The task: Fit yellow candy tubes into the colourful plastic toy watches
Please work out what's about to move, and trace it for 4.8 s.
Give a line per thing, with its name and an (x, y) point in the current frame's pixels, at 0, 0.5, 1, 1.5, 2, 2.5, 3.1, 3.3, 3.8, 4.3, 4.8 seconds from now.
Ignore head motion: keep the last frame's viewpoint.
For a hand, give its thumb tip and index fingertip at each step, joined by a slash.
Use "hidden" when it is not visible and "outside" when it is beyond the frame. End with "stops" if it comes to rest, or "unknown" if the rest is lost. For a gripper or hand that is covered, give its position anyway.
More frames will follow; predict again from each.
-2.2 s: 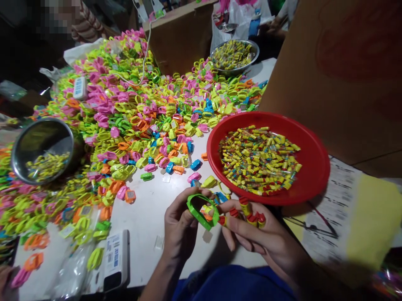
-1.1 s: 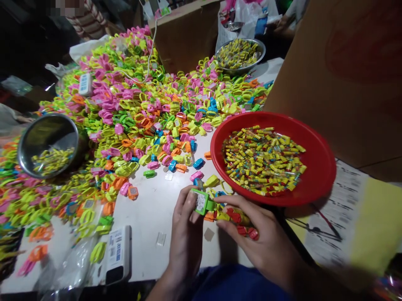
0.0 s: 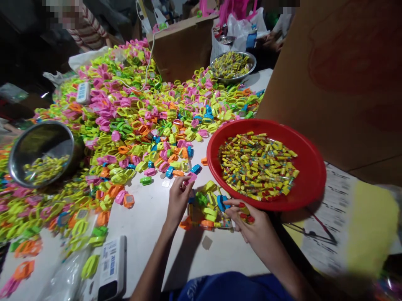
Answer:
pink toy watch: (190, 179) (199, 198) (206, 205) (204, 208) (208, 199) (222, 206) stops
green toy watch: (146, 181) (146, 181) (146, 181) (146, 181) (146, 181) (155, 182) (206, 195) (207, 195) (206, 202) (216, 194) (216, 194)
orange toy watch: (129, 201) (129, 201) (129, 201) (129, 201) (129, 201) (129, 201) (129, 201) (129, 201) (129, 201) (132, 202) (203, 211)
bunch of yellow candy tubes: (242, 216) (247, 217) (252, 221) (242, 219) (231, 210) (238, 215) (238, 218) (240, 219) (229, 214) (239, 217) (243, 225)
left hand: (196, 179)/(193, 181) (187, 194)/(196, 206) (192, 207)/(198, 215) (185, 214)/(195, 221) (183, 191)/(192, 197) (158, 180)/(158, 181) (201, 218)/(215, 207) (201, 221)/(217, 208) (203, 225)/(214, 215) (144, 191)/(141, 193) (197, 207)/(205, 196)
right hand: (226, 206)/(224, 204) (221, 211)/(208, 204) (225, 216)/(216, 204) (215, 217)/(211, 205) (209, 205)/(209, 201) (217, 213)/(223, 214) (221, 213)/(221, 230) (222, 215)/(212, 201) (211, 210)/(207, 209) (223, 212)/(221, 203) (217, 210)/(210, 209)

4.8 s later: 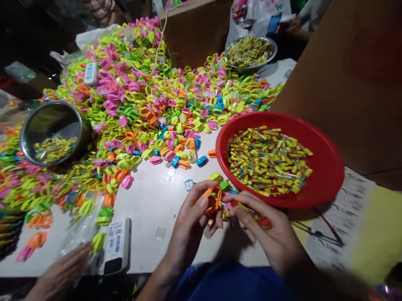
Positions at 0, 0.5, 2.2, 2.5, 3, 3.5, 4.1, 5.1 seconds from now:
orange toy watch: (212, 201) (194, 193) (216, 202) (217, 198) (217, 198) hidden hidden hidden
orange toy watch: (212, 154) (212, 154) (212, 154) (212, 154) (212, 154) (213, 151) (210, 185) (215, 197)
bunch of yellow candy tubes: (256, 217) (251, 229) (255, 206) (243, 210) hidden hidden (228, 198) (241, 209)
left hand: (209, 195)/(217, 186) (186, 192)/(189, 171) (193, 179)/(207, 187) (197, 149)/(195, 151) (199, 176)/(198, 179) (213, 153)/(215, 154) (212, 205)/(217, 194) (216, 215)/(224, 204)
right hand: (230, 200)/(220, 199) (222, 213)/(210, 201) (228, 194)/(220, 200) (225, 197)/(223, 202) unknown

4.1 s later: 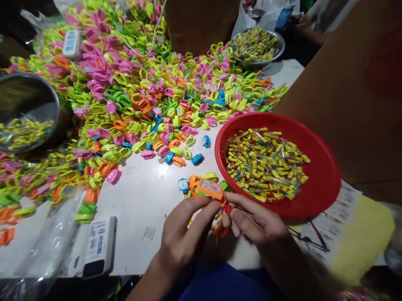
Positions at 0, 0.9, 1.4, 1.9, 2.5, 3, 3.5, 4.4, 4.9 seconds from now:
orange toy watch: (209, 191) (212, 204) (229, 224) (229, 224) hidden hidden hidden hidden hidden
blue toy watch: (206, 141) (206, 141) (206, 141) (206, 141) hidden hidden (200, 152) (179, 154) (188, 162)
bunch of yellow candy tubes: (229, 209) (242, 222) hidden hidden hidden hidden hidden hidden hidden
bunch of yellow candy tubes: hidden hidden hidden hidden hidden hidden (231, 165) (237, 145) (236, 141)
left hand: (211, 217)/(217, 205) (212, 223)/(223, 214) (231, 191)/(237, 174) (217, 178)/(221, 172) (225, 136)/(230, 125) (242, 122)/(242, 119) (208, 148)/(208, 140) (165, 150)/(164, 147) (209, 189)/(211, 185)
right hand: (222, 205)/(210, 193) (259, 218)/(241, 209) unknown

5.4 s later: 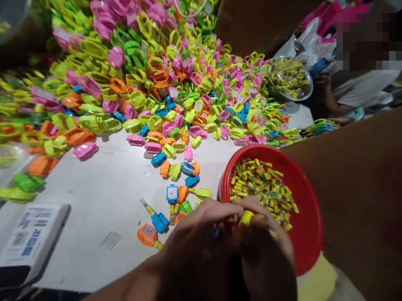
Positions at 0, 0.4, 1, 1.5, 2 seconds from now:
bunch of yellow candy tubes: (245, 219) outside outside (243, 283) (249, 279)
left hand: (238, 240)/(246, 220) (245, 282)/(249, 275) outside (227, 296)/(247, 293) (213, 271)/(243, 269)
right hand: (249, 211)/(235, 204) (273, 283)/(221, 230) outside/(211, 248) (264, 276)/(221, 247) (280, 275)/(247, 258)

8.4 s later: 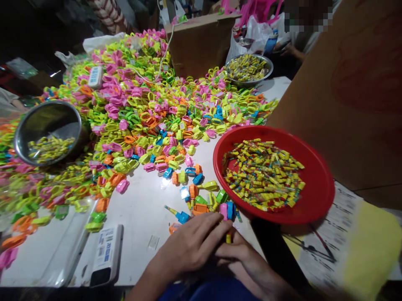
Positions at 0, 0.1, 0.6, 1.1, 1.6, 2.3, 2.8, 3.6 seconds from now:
orange toy watch: (175, 178) (175, 178) (175, 178) (179, 171) (198, 202) (212, 222) (188, 202) (204, 204)
yellow toy watch: (183, 177) (183, 177) (183, 177) (185, 175) (223, 198) (218, 199) (218, 203) (218, 203)
bunch of yellow candy tubes: (228, 238) (229, 238) (241, 219) (243, 219) (270, 216) (260, 220) (256, 216) (253, 221)
left hand: (227, 249)/(229, 222) (225, 245)/(230, 222) (180, 174)/(177, 174) (188, 169)/(184, 171) (214, 213)/(218, 209) (209, 223)/(218, 232) (199, 210)/(208, 207) (192, 207)/(193, 218)
right hand: (211, 250)/(209, 233) (212, 248)/(210, 232) (228, 222)/(220, 218) (228, 219)/(225, 215) (241, 213)/(240, 205) (232, 216)/(232, 203) (235, 208)/(238, 203) (232, 224)/(226, 209)

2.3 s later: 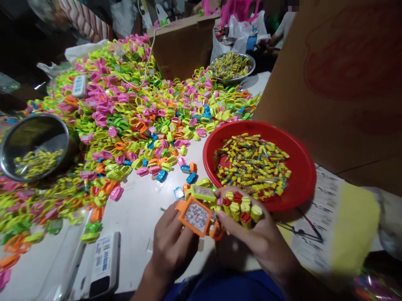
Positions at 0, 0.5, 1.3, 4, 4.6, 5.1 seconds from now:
blue toy watch: (192, 178) (192, 178) (192, 178) (175, 184) (177, 231) hidden
orange toy watch: (195, 216) (174, 200) (187, 200) (230, 243) hidden hidden
orange toy watch: (193, 167) (193, 167) (193, 167) (177, 167) (196, 193) (198, 191)
bunch of yellow candy tubes: (241, 209) (241, 207) (234, 210) hidden (248, 211) (241, 218)
left hand: (195, 218)/(204, 226) (186, 207)/(196, 203) (176, 204)/(177, 214) (174, 170)/(177, 169) (184, 201)/(192, 208) unknown
right hand: (214, 208)/(217, 196) (221, 201)/(225, 196) (213, 215)/(211, 203) unknown

